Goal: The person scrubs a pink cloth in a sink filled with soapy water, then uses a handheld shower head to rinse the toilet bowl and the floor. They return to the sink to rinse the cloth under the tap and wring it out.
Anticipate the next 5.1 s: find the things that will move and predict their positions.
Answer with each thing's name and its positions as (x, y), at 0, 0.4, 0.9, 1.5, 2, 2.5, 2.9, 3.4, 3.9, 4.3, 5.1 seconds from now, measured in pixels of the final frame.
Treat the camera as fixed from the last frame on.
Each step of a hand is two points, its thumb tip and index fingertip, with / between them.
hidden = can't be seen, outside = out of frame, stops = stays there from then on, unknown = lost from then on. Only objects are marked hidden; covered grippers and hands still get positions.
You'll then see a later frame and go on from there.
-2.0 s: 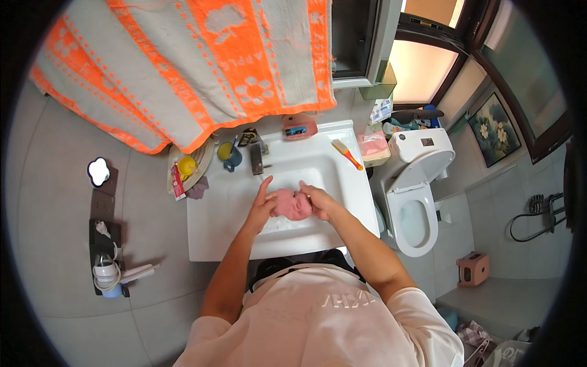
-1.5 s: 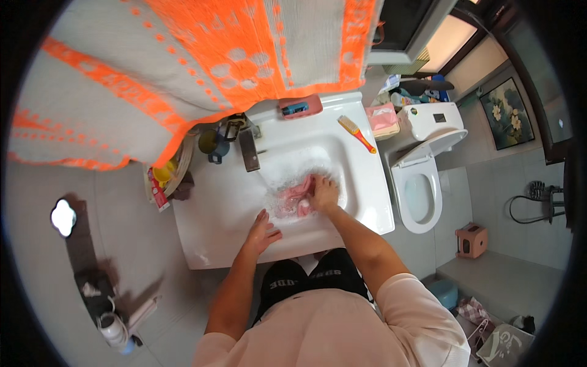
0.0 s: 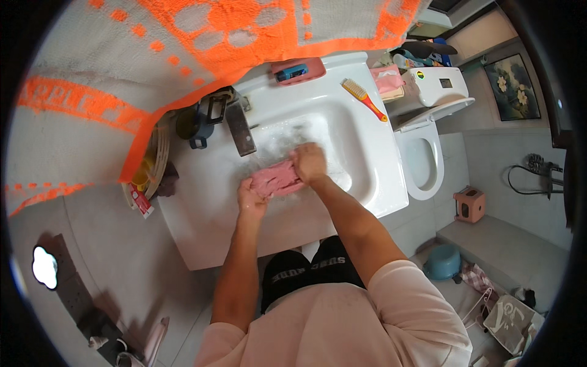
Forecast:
pink cloth: (277, 179) (254, 196) (274, 172) (276, 193) (308, 183) (307, 166) (308, 193) (334, 164) (368, 138) (383, 143) (383, 143)
left hand: (245, 174)/(258, 173) (241, 174)/(259, 172) (252, 183)/(251, 183) (256, 175)/(277, 167) (313, 188)/(321, 191) (309, 169)/(302, 166) (318, 190)/(318, 199) (335, 166)/(333, 156) (319, 169)/(312, 152) (260, 177)/(253, 168) (252, 190)/(251, 183)
right hand: (292, 154)/(297, 151) (240, 226)/(238, 204) (298, 162)/(302, 154) (291, 202)/(283, 191) (316, 181)/(307, 159) (316, 179)/(306, 162) (320, 179)/(315, 170) (338, 174)/(339, 167) (374, 152)/(380, 122) (250, 148)/(235, 122) (270, 177)/(272, 176)

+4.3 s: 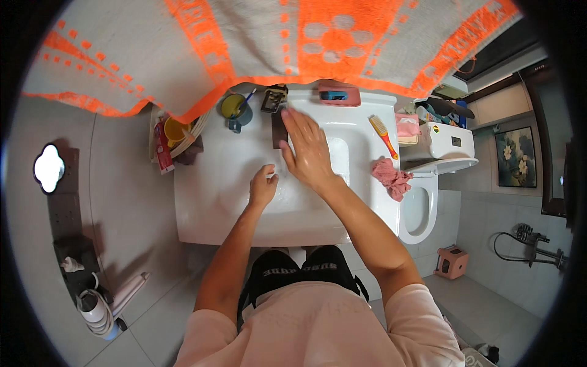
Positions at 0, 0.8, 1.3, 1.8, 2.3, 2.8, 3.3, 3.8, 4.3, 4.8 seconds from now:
left hand: (276, 176)/(272, 166) (263, 186)/(264, 180) (263, 182)/(264, 176) (272, 181)/(273, 175) (402, 204)/(405, 201) (457, 252)/(457, 251) (488, 244)/(489, 243) (516, 247)/(517, 246) (524, 241)/(524, 239) (525, 237)/(524, 236)
right hand: (287, 142)/(285, 116) (282, 180)/(283, 180) (287, 166)/(288, 168) (296, 180)/(297, 172) (420, 235)/(427, 227) (451, 299)/(453, 297) (479, 294)/(481, 293) (515, 278)/(515, 276) (526, 264)/(524, 261) (524, 261)/(524, 262)

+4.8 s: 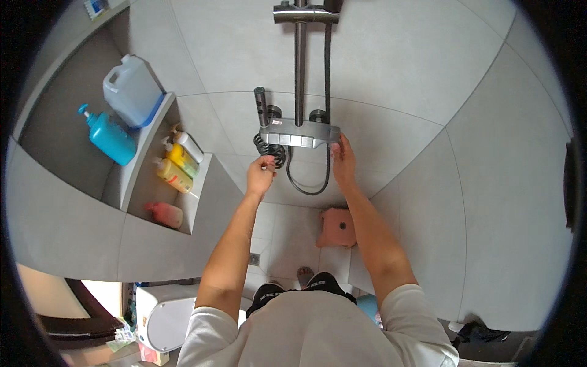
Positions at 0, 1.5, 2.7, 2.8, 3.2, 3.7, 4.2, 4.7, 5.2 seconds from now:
handheld metal sprayer: (261, 105) (227, 99) (324, 357) (323, 360) outside outside outside outside outside
black coiled hose: (269, 150) (238, 179) (257, 298) (256, 303) (247, 341) (238, 361) (230, 366) (210, 360) (186, 352)
left hand: (273, 162)/(274, 158) (248, 178)/(236, 160) outside/(267, 365) outside outside outside outside outside outside
right hand: (334, 143)/(339, 135) (221, 98)/(229, 102) (327, 347)/(319, 354) (325, 350)/(318, 357) outside outside outside outside outside

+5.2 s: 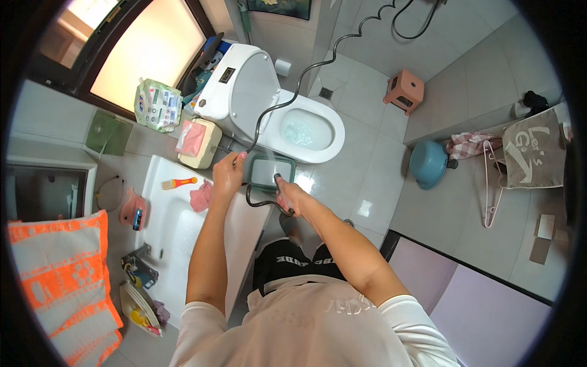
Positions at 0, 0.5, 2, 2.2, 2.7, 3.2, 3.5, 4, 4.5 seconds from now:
handheld metal sprayer: (280, 184) (308, 180) (269, 166) (260, 148) (292, 172) (374, 152) (387, 124) (340, 143) (339, 140)
black coiled hose: (284, 104) (298, 100) (281, 85) (273, 77) (293, 90) (336, 92) (373, 83) (387, 117) (380, 116)
left hand: (245, 154)/(241, 159) (258, 148)/(253, 156) (235, 133)/(232, 142) (225, 125)/(223, 132) (255, 136)/(253, 142) (319, 119)/(322, 125) (344, 107)/(349, 106) (324, 161)/(322, 154) (327, 165)/(325, 150)
right hand: (280, 176)/(277, 193) (306, 170)/(300, 183) (269, 157)/(265, 175) (262, 143)/(258, 159) (292, 161)/(288, 176) (381, 147)/(368, 152) (385, 124)/(377, 129) (339, 144)/(347, 146) (336, 140)/(343, 143)

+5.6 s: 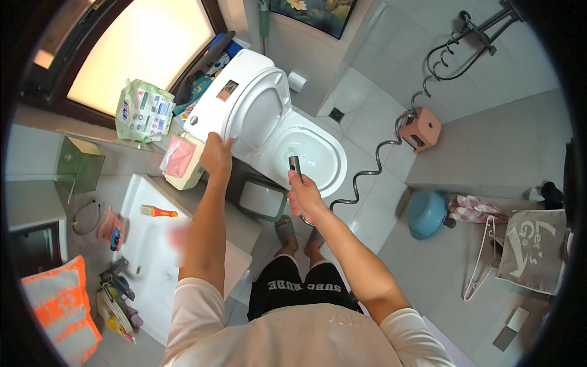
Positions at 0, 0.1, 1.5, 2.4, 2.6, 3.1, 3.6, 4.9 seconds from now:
handheld metal sprayer: (295, 170) (295, 170) (292, 251) (249, 226) (255, 209) (270, 233) (287, 233) (306, 276)
black coiled hose: (385, 143) (384, 142) (333, 163) (280, 123) (275, 125) (291, 135) (303, 148) (330, 196)
left hand: (233, 140)/(221, 141) (231, 142)/(220, 144) (250, 255)/(236, 264) (195, 181)/(190, 188) (192, 183)/(189, 190) (215, 196)/(207, 203) (229, 212)/(221, 216) (288, 268)/(275, 268)
right hand: (293, 172)/(294, 185) (290, 172)/(291, 185) (299, 243)/(287, 257) (250, 216)/(248, 234) (259, 206)/(250, 223) (273, 221)/(266, 240) (291, 228)/(279, 242) (308, 269)/(299, 281)

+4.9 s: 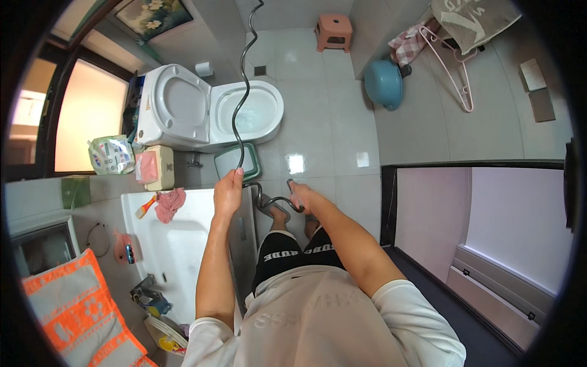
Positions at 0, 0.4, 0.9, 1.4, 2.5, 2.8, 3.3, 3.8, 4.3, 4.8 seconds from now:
handheld metal sprayer: (293, 188) (322, 212) (326, 215) (316, 203) (346, 165) (325, 151) (318, 129) (349, 119) (315, 98) (311, 90)
black coiled hose: (242, 101) (269, 109) (275, 102) (274, 95) (287, 73) (270, 75) (268, 64) (275, 60) (263, 56) (267, 57)
left hand: (239, 169)/(237, 181) (277, 180)/(272, 193) (285, 176)/(279, 185) (278, 170)/(275, 181) (308, 143)/(302, 155) (287, 137)/(283, 150) (280, 117)/(278, 130) (295, 103)/(293, 115) (278, 95)/(280, 109) (279, 93)/(284, 108)
right hand: (289, 181)/(290, 197) (320, 207)/(314, 220) (329, 206)/(322, 221) (316, 199)/(316, 213) (344, 160)/(344, 174) (323, 148)/(324, 162) (315, 125)/(320, 139) (344, 115)/(349, 128) (312, 97)/(326, 106) (308, 89)/(318, 98)

